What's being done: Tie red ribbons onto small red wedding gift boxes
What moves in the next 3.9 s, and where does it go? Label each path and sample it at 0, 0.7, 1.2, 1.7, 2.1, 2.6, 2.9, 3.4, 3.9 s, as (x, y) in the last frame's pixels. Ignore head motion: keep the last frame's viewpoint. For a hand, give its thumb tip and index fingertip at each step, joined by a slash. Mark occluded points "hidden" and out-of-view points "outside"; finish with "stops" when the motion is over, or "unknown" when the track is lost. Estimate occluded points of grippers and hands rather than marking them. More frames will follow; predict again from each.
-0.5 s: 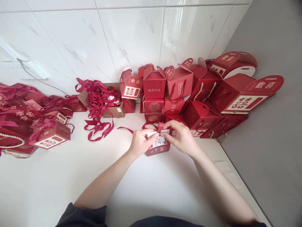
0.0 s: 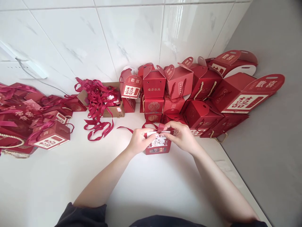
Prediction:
small red gift box with white patterned panel: (158, 142) (158, 142) (157, 142) (157, 142) (157, 144) (159, 149) (165, 164) (173, 212) (143, 222)
left hand: (158, 135)/(159, 137) (158, 135)/(158, 138) (158, 134)/(159, 135) (157, 134)/(156, 139) (158, 140)/(155, 139) (158, 142)/(154, 145) (158, 151)/(159, 154) (163, 181)/(157, 185) (136, 181)/(132, 190)
right hand: (161, 133)/(164, 132) (163, 134)/(164, 133) (164, 135)/(163, 133) (162, 134)/(163, 133) (162, 137)/(162, 138) (164, 140)/(164, 142) (168, 148)/(168, 151) (170, 187)/(172, 185) (164, 182)/(157, 181)

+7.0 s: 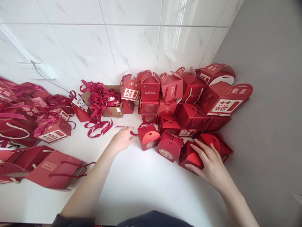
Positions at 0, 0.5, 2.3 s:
loose red ribbon: (132, 132) (105, 128) hidden
large red gift box with red cord handles: (55, 170) (55, 170) (142, 201)
dark red box with folded flaps: hidden (35, 161) (114, 176)
red gift box with gold rope handle: (27, 161) (27, 161) (75, 181)
plain red gift box: hidden outside (53, 180)
left hand: (133, 138)/(136, 130) (100, 122)/(97, 120) (54, 162)/(51, 160)
right hand: (188, 162)/(190, 145) (181, 159)/(181, 144) (163, 213)/(133, 194)

